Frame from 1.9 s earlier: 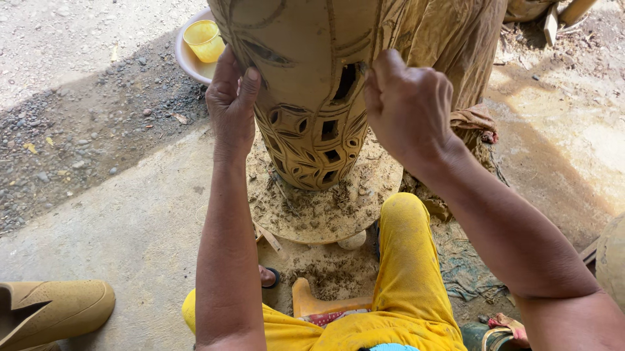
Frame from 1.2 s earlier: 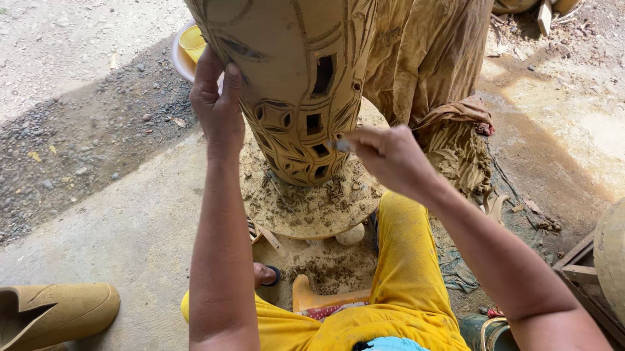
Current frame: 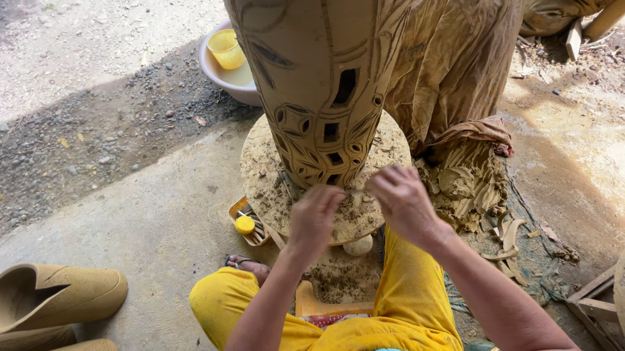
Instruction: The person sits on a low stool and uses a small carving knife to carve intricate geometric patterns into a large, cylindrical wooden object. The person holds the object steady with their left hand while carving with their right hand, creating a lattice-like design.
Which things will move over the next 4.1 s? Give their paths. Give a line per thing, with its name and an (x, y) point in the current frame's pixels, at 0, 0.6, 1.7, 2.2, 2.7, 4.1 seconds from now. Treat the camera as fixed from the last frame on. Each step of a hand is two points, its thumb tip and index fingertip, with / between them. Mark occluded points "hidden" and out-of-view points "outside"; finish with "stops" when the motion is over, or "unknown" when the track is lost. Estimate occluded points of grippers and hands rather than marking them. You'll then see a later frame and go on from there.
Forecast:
small carving knife: (374, 151) (379, 75) (373, 162) (402, 167) (385, 106) (383, 78)
left hand: (333, 190)/(332, 193) (308, 242)/(295, 221) (314, 242)/(287, 207) (281, 103)/(236, 66) (320, 92)/(234, 45) (321, 88)/(244, 45)
right hand: (375, 184)/(369, 184) (384, 70)/(386, 71) (369, 161)/(371, 159) (404, 177)/(399, 170) (388, 116)/(391, 112) (388, 83)/(392, 82)

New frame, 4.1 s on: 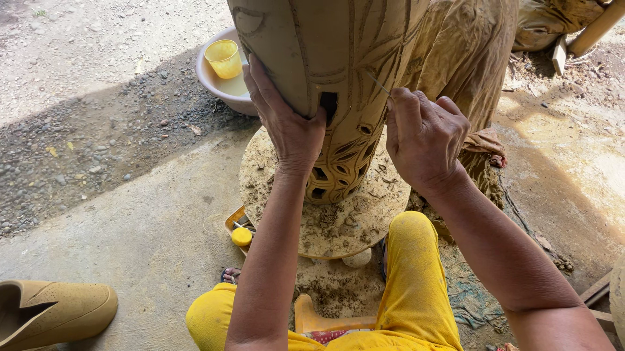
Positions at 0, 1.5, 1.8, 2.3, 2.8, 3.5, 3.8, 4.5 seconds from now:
small carving knife: (387, 93) (386, 96) (385, 104) (378, 114) (371, 125) (377, 100) (378, 100) (378, 105)
right hand: (391, 97)/(396, 96) (403, 104)/(394, 114) (389, 114)/(390, 117) (379, 126)/(380, 135) (371, 136)/(372, 143) (382, 111)/(381, 112) (382, 109)/(381, 109) (382, 118)/(379, 122)

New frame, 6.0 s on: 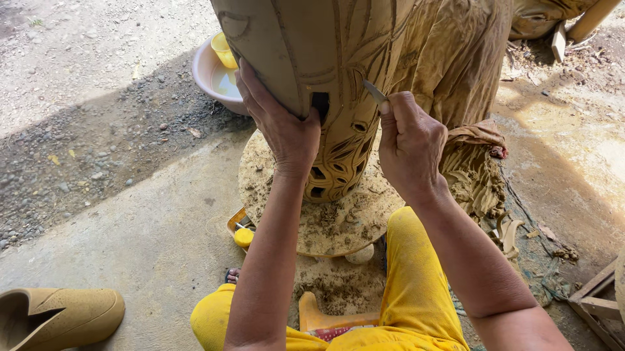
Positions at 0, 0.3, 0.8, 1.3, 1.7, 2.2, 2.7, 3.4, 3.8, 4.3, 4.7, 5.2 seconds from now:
small carving knife: (379, 97) (377, 96) (372, 89) (374, 110) (373, 108) (371, 106) (366, 99) (373, 103) (369, 99) (362, 130) (374, 110) (371, 110)
right hand: (384, 99)/(389, 116) (382, 98)/(390, 114) (375, 87)/(379, 103) (381, 116)/(381, 126) (368, 135)/(365, 140) (377, 110)/(378, 127) (369, 102)/(372, 118) (378, 108)/(384, 129) (374, 103)/(377, 119) (368, 133)/(377, 153) (378, 114)/(377, 125) (375, 115)/(377, 128)

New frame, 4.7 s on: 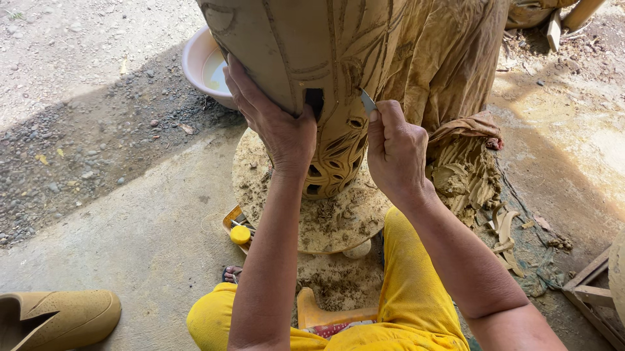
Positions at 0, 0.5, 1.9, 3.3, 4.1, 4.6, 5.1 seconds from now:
small carving knife: (369, 104) (366, 104) (365, 105) hidden (375, 66) (380, 79) (386, 94)
left hand: (307, 98)/(227, 62) (307, 98)/(227, 63) (305, 102)/(230, 58) (296, 161)/(251, 146) (302, 76)/(241, 50) (303, 89)/(244, 55) (308, 83)/(241, 60)
right hand: (373, 108)/(373, 119) (370, 110)/(372, 123) (370, 108)/(371, 121) (376, 170)/(368, 163) (396, 81)/(405, 75) (388, 72)/(394, 77) (395, 106)/(404, 117)

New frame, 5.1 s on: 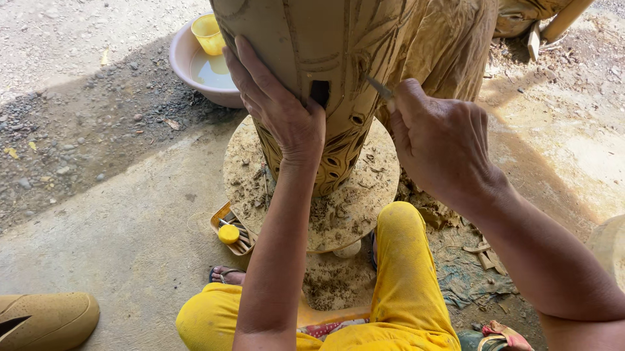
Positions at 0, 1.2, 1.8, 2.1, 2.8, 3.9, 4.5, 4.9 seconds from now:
small carving knife: (385, 93) (374, 59) (377, 58) (379, 58) (382, 65) hidden (379, 65) (369, 61)
left hand: (305, 79)/(239, 52) (306, 85)/(250, 46) (308, 79)/(247, 42) (314, 77)/(254, 43) (309, 87)/(253, 53) (312, 81)/(251, 44) (311, 81)/(249, 50) (304, 87)/(246, 51)
right hand: (393, 105)/(401, 116) (394, 74)/(404, 82) (384, 81)/(388, 81) (387, 79)/(390, 88) (387, 85)/(392, 97) (401, 76)/(405, 87) (398, 78)/(398, 90) (377, 76)/(384, 83)

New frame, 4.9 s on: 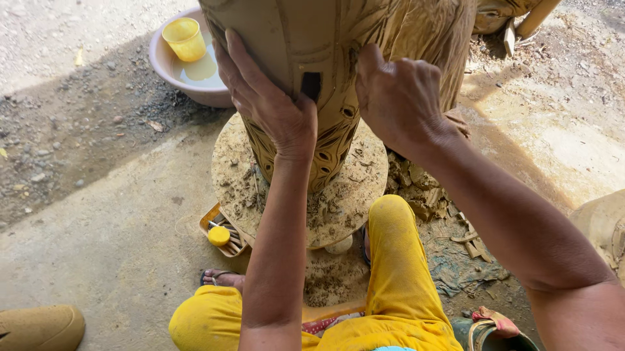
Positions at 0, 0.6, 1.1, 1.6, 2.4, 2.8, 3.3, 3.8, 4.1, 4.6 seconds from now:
tall carved clay vase: (300, 83) (297, 82) (287, 75) (292, 81) (284, 79) (285, 81) (294, 80) (295, 79) (298, 81) (300, 81)
small carving knife: (355, 57) (353, 61) (340, 78) (360, 97) (336, 81) (351, 92) (341, 72) (361, 90) (358, 84) (354, 74)
left hand: (292, 84)/(231, 47) (293, 68)/(223, 46) (283, 81)/(212, 50) (283, 89)/(212, 59) (285, 82)/(208, 57) (283, 88)/(208, 59) (292, 82)/(216, 57) (287, 85)/(215, 53) (284, 88)/(221, 53) (287, 85)/(223, 51)
right hand: (364, 71)/(371, 78) (360, 79)/(369, 82) (348, 88)/(358, 101) (362, 111)/(371, 120) (344, 86)/(347, 103) (356, 107)/(363, 118) (344, 83)/(354, 98) (367, 103)/(376, 115) (361, 96)/(372, 105) (357, 82)/(365, 96)

